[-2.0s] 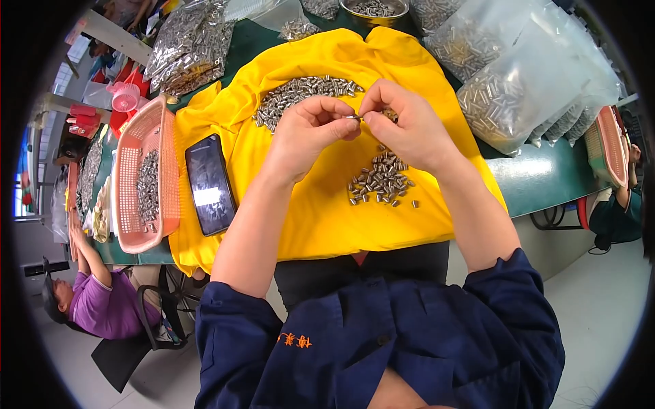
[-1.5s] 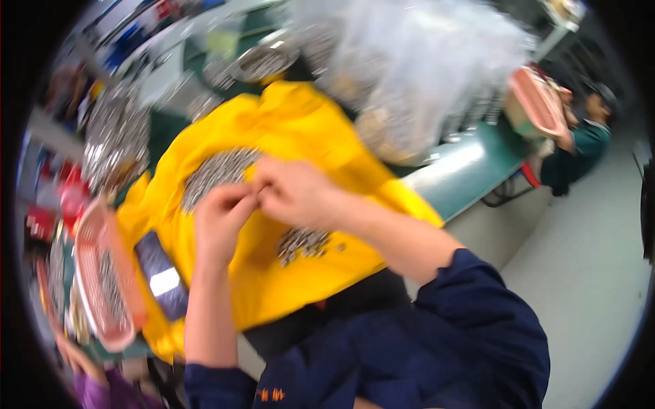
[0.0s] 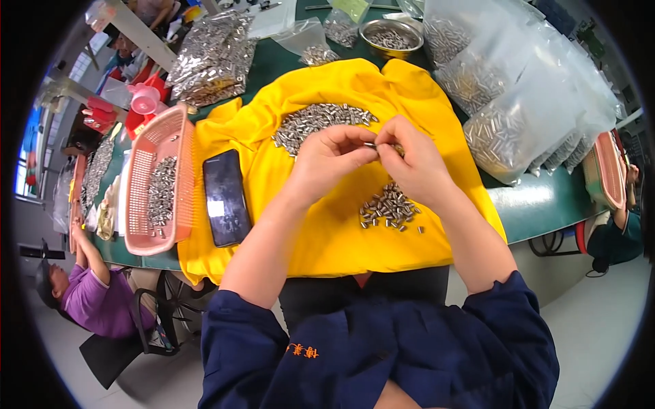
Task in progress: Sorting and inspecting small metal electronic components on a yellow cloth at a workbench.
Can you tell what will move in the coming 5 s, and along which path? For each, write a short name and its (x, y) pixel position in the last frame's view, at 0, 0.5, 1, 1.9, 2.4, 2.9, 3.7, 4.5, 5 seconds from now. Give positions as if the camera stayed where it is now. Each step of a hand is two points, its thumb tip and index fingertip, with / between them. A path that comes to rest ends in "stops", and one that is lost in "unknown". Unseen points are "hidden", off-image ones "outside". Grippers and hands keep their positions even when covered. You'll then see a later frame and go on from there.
thin metal pin gauge: (376, 145) (386, 140) (396, 128) (381, 128) (382, 133) (382, 138) (377, 147) (375, 150) (378, 143)
small metal sleeve: (369, 145) (292, 23) hidden hidden hidden hidden hidden hidden hidden
small metal sleeve: hidden hidden hidden hidden (353, 135) (353, 134) (367, 148) (371, 150) (361, 139)
left hand: (368, 150)/(373, 140) (292, 26)/(290, 22) (293, 46)/(294, 37) (308, 173)/(317, 167) (347, 140)/(354, 129) (346, 138)/(354, 130) (360, 151)/(365, 143) (365, 153)/(367, 144) (357, 145)/(361, 133)
right hand: (384, 149)/(384, 144) (397, 144)/(399, 139) (403, 135)/(403, 129) (389, 138)/(389, 131) (389, 141)/(390, 135) (389, 143)/(391, 136) (389, 149)/(387, 144) (383, 152)/(385, 146) (388, 144)/(389, 140)

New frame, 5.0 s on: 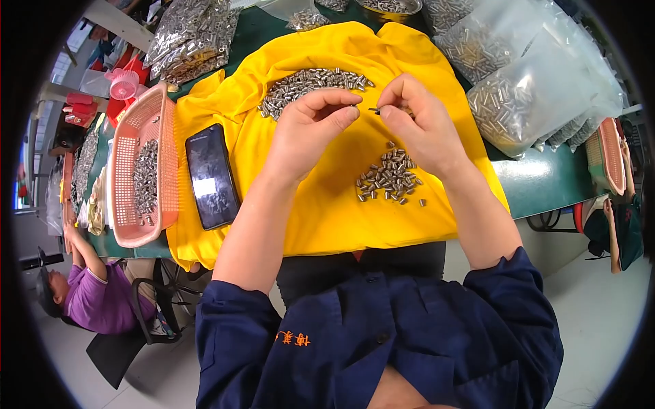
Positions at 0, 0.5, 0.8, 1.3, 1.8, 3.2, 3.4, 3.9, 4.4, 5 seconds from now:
thin metal pin gauge: (374, 109) (376, 115) (374, 117) (399, 88) (390, 90) (371, 115) (369, 116) (371, 118) (393, 91) (379, 99)
small metal sleeve: (354, 105) (369, 115) (369, 117) (392, 155) hidden hidden hidden hidden hidden hidden
small metal sleeve: hidden hidden hidden hidden hidden (344, 112) (355, 115) (365, 118) hidden hidden
left hand: (350, 112)/(354, 99) (354, 114)/(358, 105) (359, 117)/(361, 111) (382, 158)/(391, 146) (309, 124)/(309, 115) (338, 114)/(341, 108) (346, 115)/(350, 107) (353, 119)/(358, 111) (365, 148)/(371, 136) (331, 106)/(334, 102)
right hand: (385, 110)/(386, 106) (384, 117)/(384, 112) (379, 118)/(383, 112) (406, 88)/(406, 84) (398, 93)/(399, 88) (384, 115)/(386, 110) (382, 117)/(381, 112) (381, 121)/(380, 117) (397, 96)/(396, 93) (389, 100)/(388, 96)

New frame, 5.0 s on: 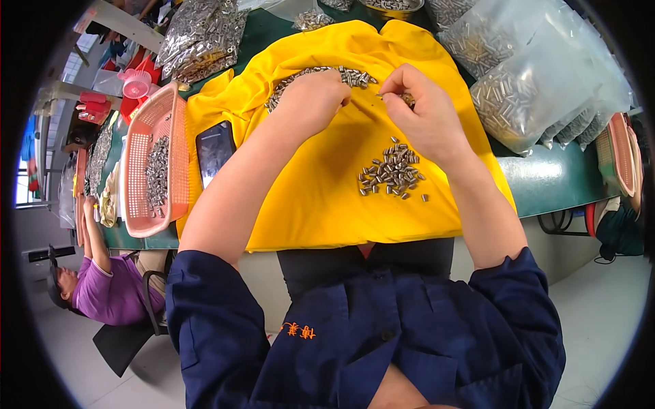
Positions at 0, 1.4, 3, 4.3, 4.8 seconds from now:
thin metal pin gauge: (380, 95) (374, 111) (399, 90) (373, 97) (375, 110)
small metal sleeve: hidden hidden hidden (357, 95) (369, 108)
left hand: (337, 103)/(340, 99) (364, 115)/(368, 108) (353, 108)/(358, 103) (346, 97)/(349, 87) (357, 109)/(360, 100)
right hand: (389, 95)/(389, 92) (380, 111)/(383, 108) (409, 91)/(407, 91) (383, 98)/(382, 94) (380, 110)/(381, 107)

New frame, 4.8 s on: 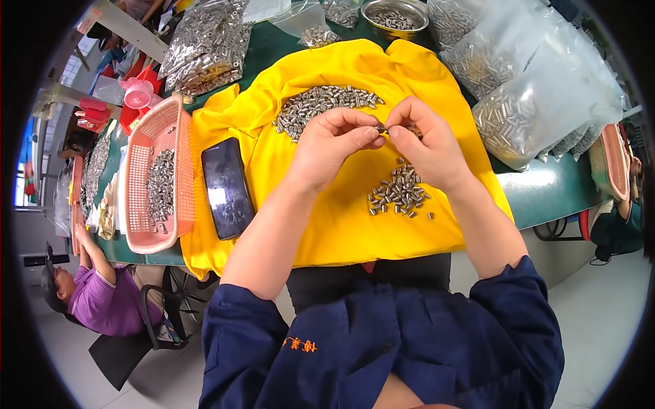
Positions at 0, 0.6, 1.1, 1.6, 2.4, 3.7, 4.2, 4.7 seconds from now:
thin metal pin gauge: (386, 131) (382, 129) (385, 132) (392, 128) (390, 131) (395, 123) (396, 120) (397, 112)
small metal sleeve: (380, 129) (378, 128) (380, 132) (375, 127) (381, 130) (291, 6) hidden hidden
left hand: (368, 129)/(371, 121) (372, 130)/(375, 120) (373, 132)/(375, 125) (365, 128)/(368, 121) (370, 132)/(375, 124) (289, 8)/(288, 4) (291, 3)/outside (331, 129)/(331, 116)
right hand: (391, 131)/(392, 128) (391, 131)/(392, 126) (393, 133)/(396, 128) (403, 127)/(403, 122) (400, 133)/(399, 129) (404, 134)/(409, 127) (405, 126)/(407, 119) (407, 118)/(407, 114)

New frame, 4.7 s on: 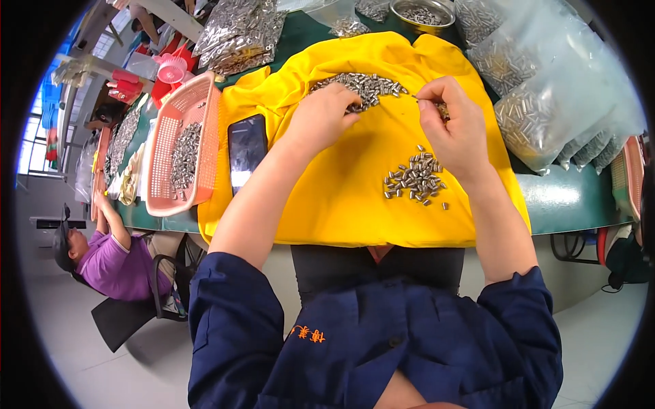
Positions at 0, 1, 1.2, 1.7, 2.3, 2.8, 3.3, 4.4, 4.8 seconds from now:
thin metal pin gauge: (414, 97) (410, 96) (411, 97) (401, 115) (401, 119) (410, 105) (401, 109) (413, 99) (415, 96)
small metal sleeve: hidden (379, 123) (381, 121) (390, 116) (397, 120) (379, 110) (389, 110) hidden hidden
left hand: (354, 114)/(355, 102) (375, 125)/(375, 119) (371, 123)/(374, 118) (389, 120)/(387, 110) (391, 122)/(393, 115) (381, 114)/(383, 105) (381, 110)/(385, 102) (377, 114)/(382, 109) (369, 111)/(375, 102)
right hand: (424, 103)/(424, 99) (420, 103)/(422, 97) (420, 104)/(422, 98) (412, 115)/(410, 111) (410, 120)/(411, 116) (416, 107)/(417, 105) (412, 110)/(411, 107) (420, 104)/(420, 100) (424, 99)/(423, 95)

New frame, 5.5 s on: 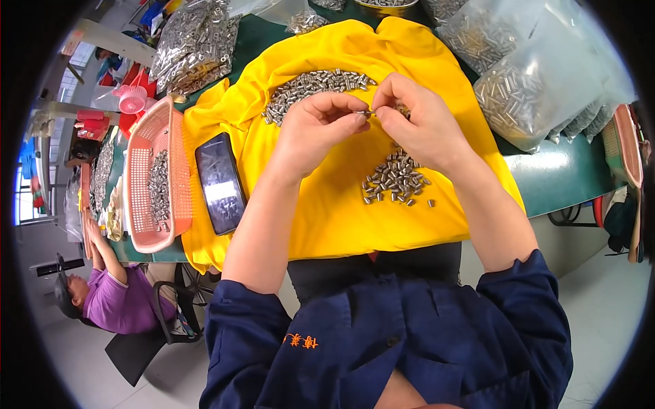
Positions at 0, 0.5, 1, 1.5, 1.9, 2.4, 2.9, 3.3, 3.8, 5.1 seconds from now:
thin metal pin gauge: (374, 112) (373, 117) (384, 102) (372, 109) (371, 116) (387, 92) (384, 89) (381, 90) (375, 112) (372, 106)
small metal sleeve: (365, 113) (369, 117) (349, 109) (363, 108) (367, 115) hidden hidden hidden hidden hidden
small metal sleeve: hidden hidden hidden hidden hidden hidden hidden hidden (368, 115) (355, 107)
left hand: (357, 117)/(361, 107) (363, 119)/(366, 111) (345, 113)/(349, 106) (353, 112)/(357, 100) (359, 117)/(362, 109) (353, 121)/(356, 114) (337, 102)/(340, 94) (340, 98)/(337, 93) (364, 122)/(363, 111) (351, 110)/(350, 98)
right hand: (383, 111)/(382, 107) (382, 116)/(384, 109) (390, 107)/(390, 99) (383, 110)/(381, 103) (384, 117)/(383, 111) (395, 95)/(394, 91) (395, 90)/(394, 85) (392, 92)/(391, 87) (387, 113)/(384, 108) (387, 107)/(386, 102)

